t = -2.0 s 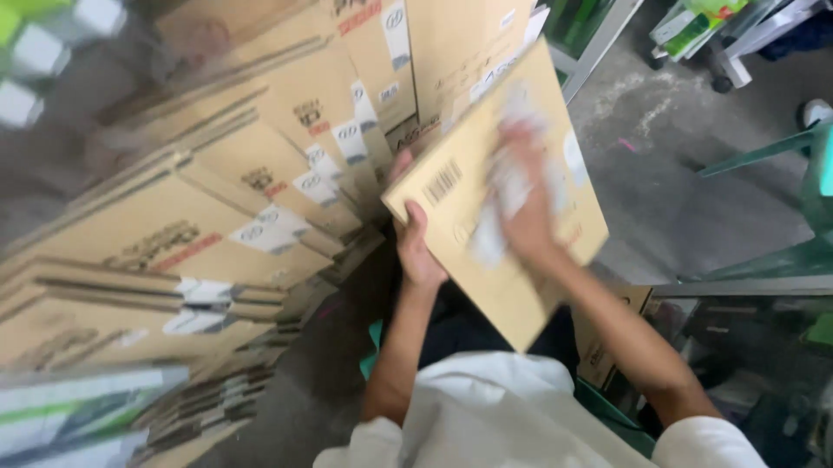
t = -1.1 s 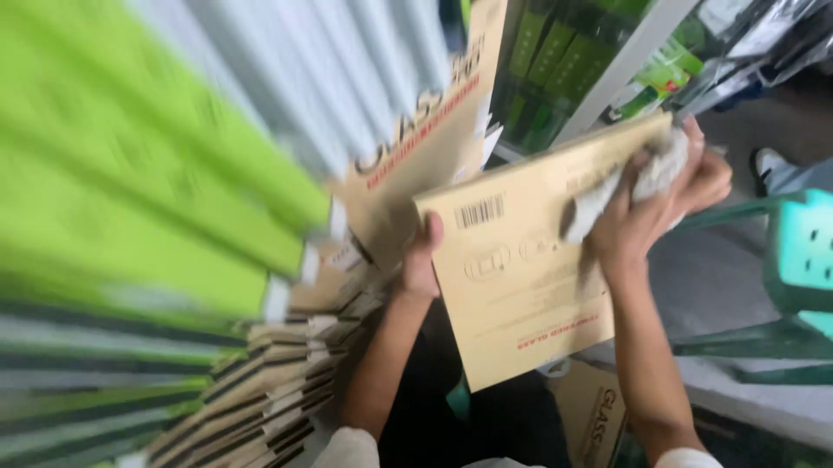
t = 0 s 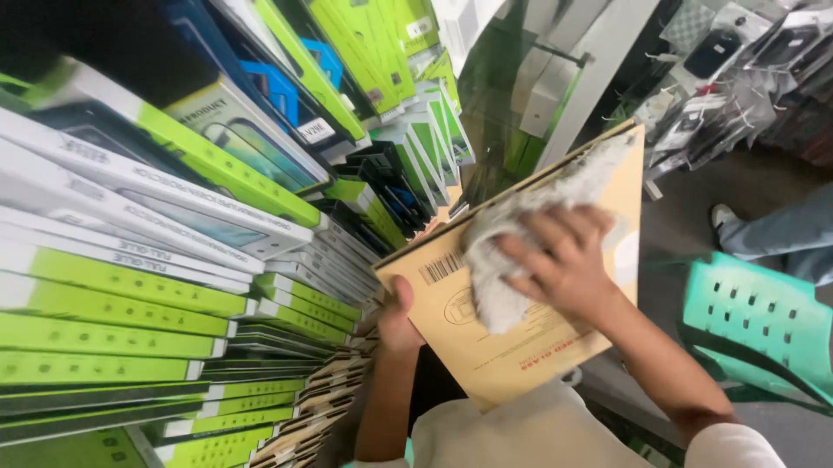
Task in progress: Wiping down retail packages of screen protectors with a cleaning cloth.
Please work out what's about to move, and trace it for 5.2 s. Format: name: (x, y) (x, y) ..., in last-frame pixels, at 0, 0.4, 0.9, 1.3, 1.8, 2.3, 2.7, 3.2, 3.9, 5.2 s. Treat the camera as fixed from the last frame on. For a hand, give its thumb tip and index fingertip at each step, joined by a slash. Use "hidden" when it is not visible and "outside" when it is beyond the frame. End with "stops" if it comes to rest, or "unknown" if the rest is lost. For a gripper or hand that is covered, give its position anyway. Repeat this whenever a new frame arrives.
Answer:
light grey cleaning cloth: (527, 241) (538, 200) (559, 173) (582, 153) (592, 118) (681, 25) (545, 94) (522, 92) (528, 73) (332, 291)
tan cardboard screen protector package: (527, 279) (527, 249) (528, 223) (549, 214) (608, 131) (603, 145) (570, 100) (589, 79) (529, 155) (392, 364)
left hand: (398, 286)/(444, 235) (486, 269)/(487, 252) (499, 243)/(492, 233) (492, 227)/(483, 214) (576, 163)/(564, 152) (552, 160)/(545, 158) (549, 124)/(533, 122) (535, 128)/(522, 127) (469, 210)/(477, 217) outside
right hand: (505, 270)/(506, 237) (526, 223)/(544, 193) (550, 174)/(567, 157) (579, 157)/(603, 127) (594, 112)/(612, 86) (676, 15)/(695, 3) (553, 97)/(557, 76) (537, 97)/(541, 77) (521, 107)/(514, 82) (346, 364)/(297, 344)

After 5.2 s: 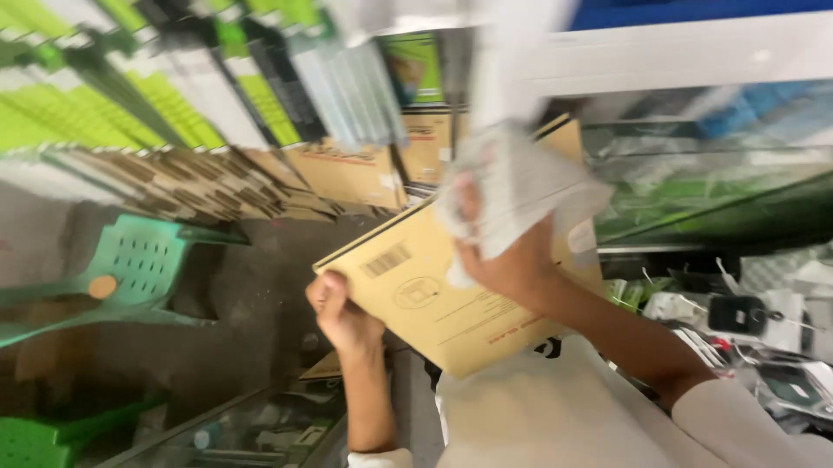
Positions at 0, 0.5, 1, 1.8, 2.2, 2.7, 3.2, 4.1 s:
light grey cleaning cloth: (523, 189) (358, 208) (315, 271) (299, 234) (370, 202) (351, 189) (378, 221) (372, 259)
tan cardboard screen protector package: (462, 266) (397, 226) (286, 202) (277, 290) (322, 254) (310, 220) (314, 242) (325, 255)
tan cardboard screen protector package: (325, 368) (325, 368) (325, 368) hidden hidden hidden hidden (292, 334)
left hand: (332, 274)/(356, 270) (246, 273)/(266, 247) (146, 313)/(164, 278) (151, 366)/(168, 333) (243, 272)/(252, 253) (265, 262)/(268, 249) (264, 284)/(261, 278) (306, 332)/(291, 352)
right hand: (458, 227)/(466, 179) (343, 257)/(304, 223) (318, 332)/(281, 317) (278, 229)/(253, 190) (341, 198)/(345, 201) (337, 183)/(335, 186) (354, 217)/(350, 210) (354, 241)/(360, 235)

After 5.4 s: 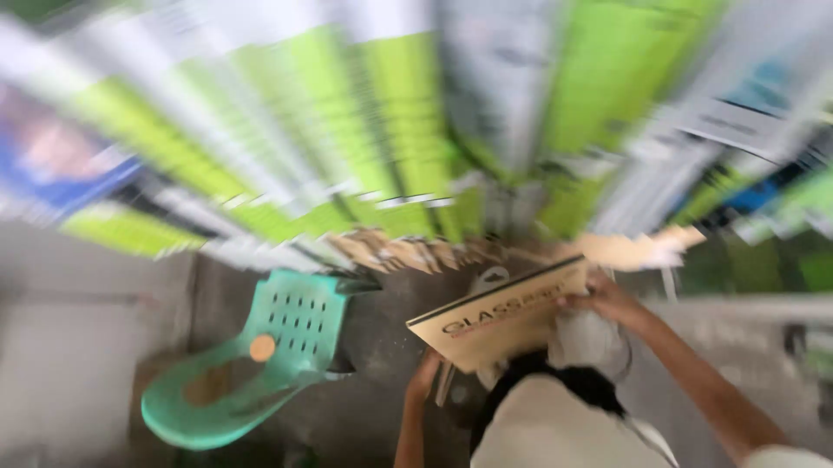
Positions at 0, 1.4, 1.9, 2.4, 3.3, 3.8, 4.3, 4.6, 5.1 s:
light grey cleaning cloth: (582, 338) (628, 331) (687, 310) (667, 299) (635, 281) (568, 374) (649, 397) (674, 422) (633, 383)
tan cardboard screen protector package: (501, 319) (586, 275) (626, 255) (623, 249) (618, 238) (577, 238) stops
tan cardboard screen protector package: (445, 380) hidden hidden (516, 286) (489, 294) (538, 336) (600, 364) (610, 389) (629, 412)
right hand: (563, 299)/(556, 283) (656, 290)/(653, 284) (738, 295)/(721, 283) unknown

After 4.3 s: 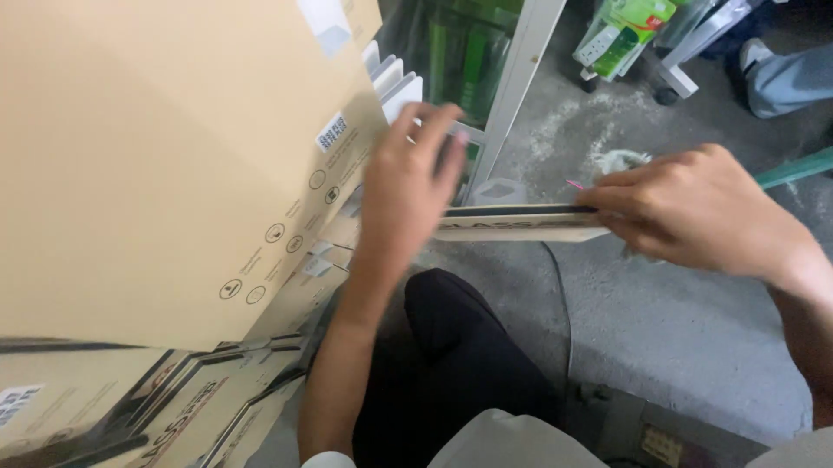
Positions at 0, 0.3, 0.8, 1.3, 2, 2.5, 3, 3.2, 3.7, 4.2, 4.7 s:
light grey cleaning cloth: (622, 164) (688, 140) (582, 181) (537, 190) (565, 146) (590, 112) (550, 127) (455, 226) (474, 144) (472, 159) (457, 173)
tan cardboard screen protector package: (521, 224) (577, 229) (623, 213) (596, 181) (536, 187) (522, 194) (500, 193) (518, 174) (519, 149) (513, 131) (518, 134)
left hand: (476, 141)/(462, 118) (493, 237)/(482, 182) (507, 203)/(498, 200) (514, 207)/(505, 199) (489, 215)/(482, 211) (466, 223)/(462, 219) (427, 220)/(434, 224) (404, 207)/(413, 208) (382, 206)/(388, 191) (367, 197)/(381, 192) (392, 203)/(393, 203)
right hand: (605, 214)/(591, 192) (674, 188)/(653, 169) (547, 204)/(566, 167) (531, 212)/(529, 200) (562, 168)/(563, 166) (571, 138)/(572, 137) (538, 143)/(561, 112) (453, 240)/(450, 211) (472, 177)/(495, 137) (479, 192)/(504, 150) (447, 202)/(457, 168)

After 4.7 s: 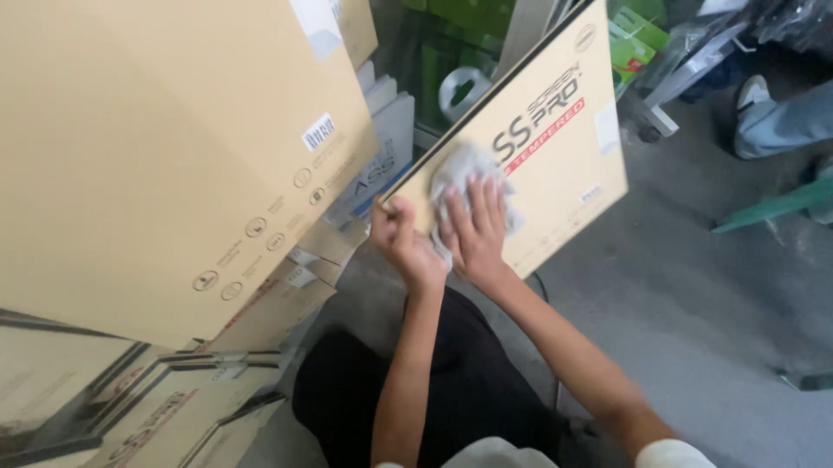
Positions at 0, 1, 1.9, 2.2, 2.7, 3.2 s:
light grey cleaning cloth: (466, 185) (535, 204) (626, 210) (646, 317) (549, 213) (567, 166)
tan cardboard screen protector package: (523, 149) (570, 211) (520, 237) (562, 240) (545, 280) (550, 237)
left hand: (403, 206)/(404, 206) (500, 196)/(485, 197) (517, 250)/(494, 240) (615, 223)/(611, 196) (534, 197)/(521, 195) (558, 238)/(553, 244)
right hand: (456, 211)/(466, 179) (565, 151)/(563, 157) (661, 171)/(645, 190) (606, 251)/(594, 238) (546, 224)/(544, 202) (533, 213)/(549, 177)

